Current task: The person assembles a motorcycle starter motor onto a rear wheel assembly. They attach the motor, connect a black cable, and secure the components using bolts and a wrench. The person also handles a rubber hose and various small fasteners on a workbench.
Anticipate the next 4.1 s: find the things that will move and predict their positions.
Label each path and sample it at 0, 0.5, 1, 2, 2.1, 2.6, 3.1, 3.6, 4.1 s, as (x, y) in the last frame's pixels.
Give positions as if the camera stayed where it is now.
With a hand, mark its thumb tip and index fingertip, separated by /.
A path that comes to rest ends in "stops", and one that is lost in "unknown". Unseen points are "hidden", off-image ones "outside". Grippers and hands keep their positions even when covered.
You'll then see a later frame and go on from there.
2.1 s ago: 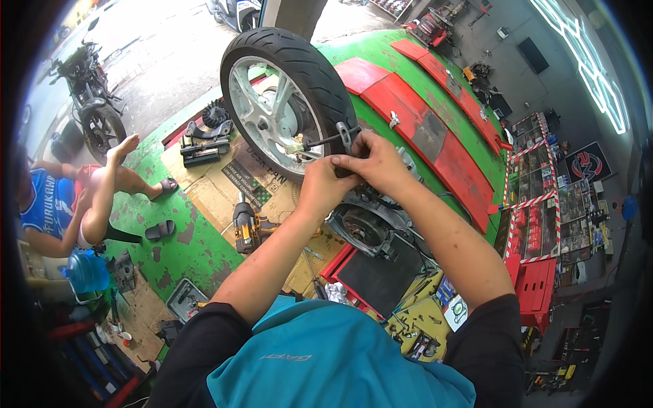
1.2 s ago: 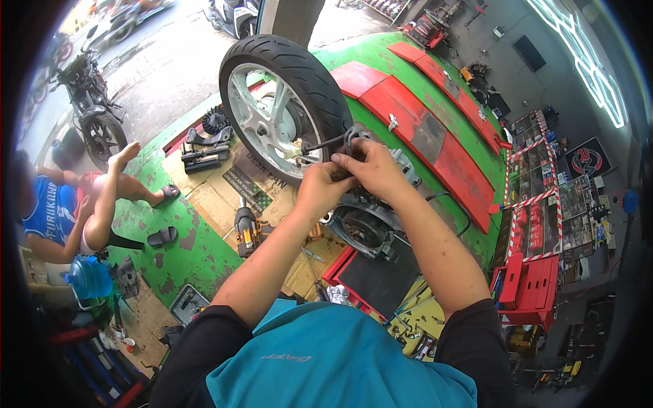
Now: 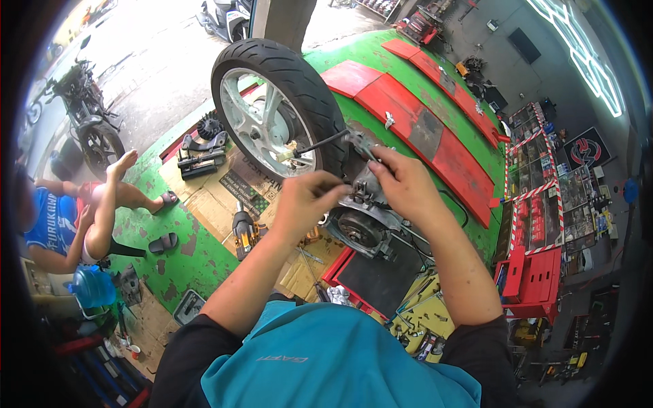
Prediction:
silver metal wrench: (368, 153) (360, 184) (362, 172) (364, 187) (365, 187) (360, 189) (365, 173) (360, 177) (361, 185)
right hand: (371, 167)/(369, 163) (373, 192)/(367, 183) (373, 175)/(369, 163) (372, 192)/(385, 196) (372, 192)/(386, 196) (369, 198)/(380, 196) (379, 171)/(379, 159) (366, 182)/(380, 177) (362, 188)/(385, 191)

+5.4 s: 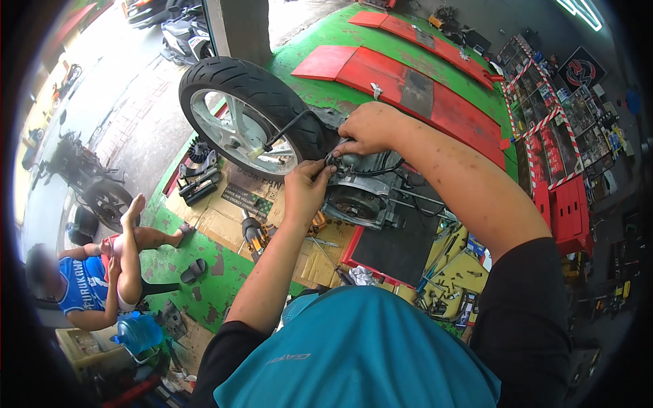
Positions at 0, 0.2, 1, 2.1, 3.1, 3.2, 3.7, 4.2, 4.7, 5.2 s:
silver metal wrench: (339, 146) (338, 149) (337, 154) (340, 144) (349, 163) (343, 153) (347, 141) (351, 149) (352, 152) (356, 154)
left hand: (332, 170)/(327, 164) (333, 169)/(328, 162) (330, 167)/(326, 159) (343, 166)/(333, 166) (336, 167)/(338, 158) (338, 166)/(338, 159) (346, 167)/(339, 165) stops
right hand: (337, 156)/(356, 140) (339, 158)/(358, 141) (339, 164)/(364, 154) (352, 142)/(351, 129) (362, 171)/(371, 169) (357, 162)/(375, 154) (355, 146)/(364, 129) (355, 154)/(379, 141) (356, 155)/(380, 144) (358, 160)/(386, 152)

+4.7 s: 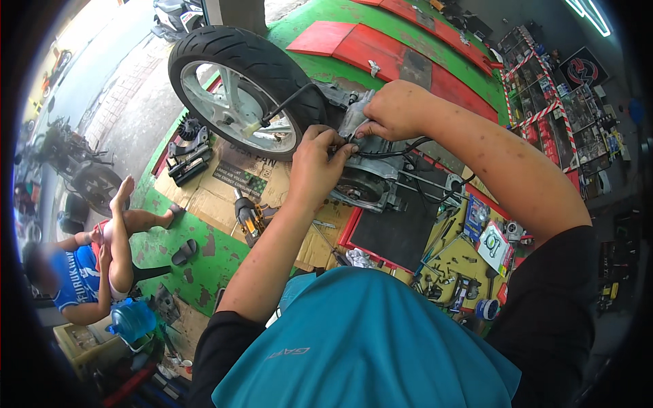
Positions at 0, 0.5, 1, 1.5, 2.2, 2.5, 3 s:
silver metal wrench: (356, 131) (362, 132) (360, 136) (357, 138) (404, 185) (410, 271) (429, 304)
left hand: (354, 148)/(342, 146) (351, 148)/(342, 142) (349, 148)/(343, 140) (343, 148)/(340, 141) (341, 164)/(341, 149) (338, 153)/(335, 144) (317, 140)/(313, 137)
right hand: (361, 133)/(387, 123) (363, 139)/(393, 132) (366, 145)/(390, 141) (358, 149)/(385, 147) (404, 196)/(419, 185) (411, 278)/(419, 275) (423, 308)/(424, 312)

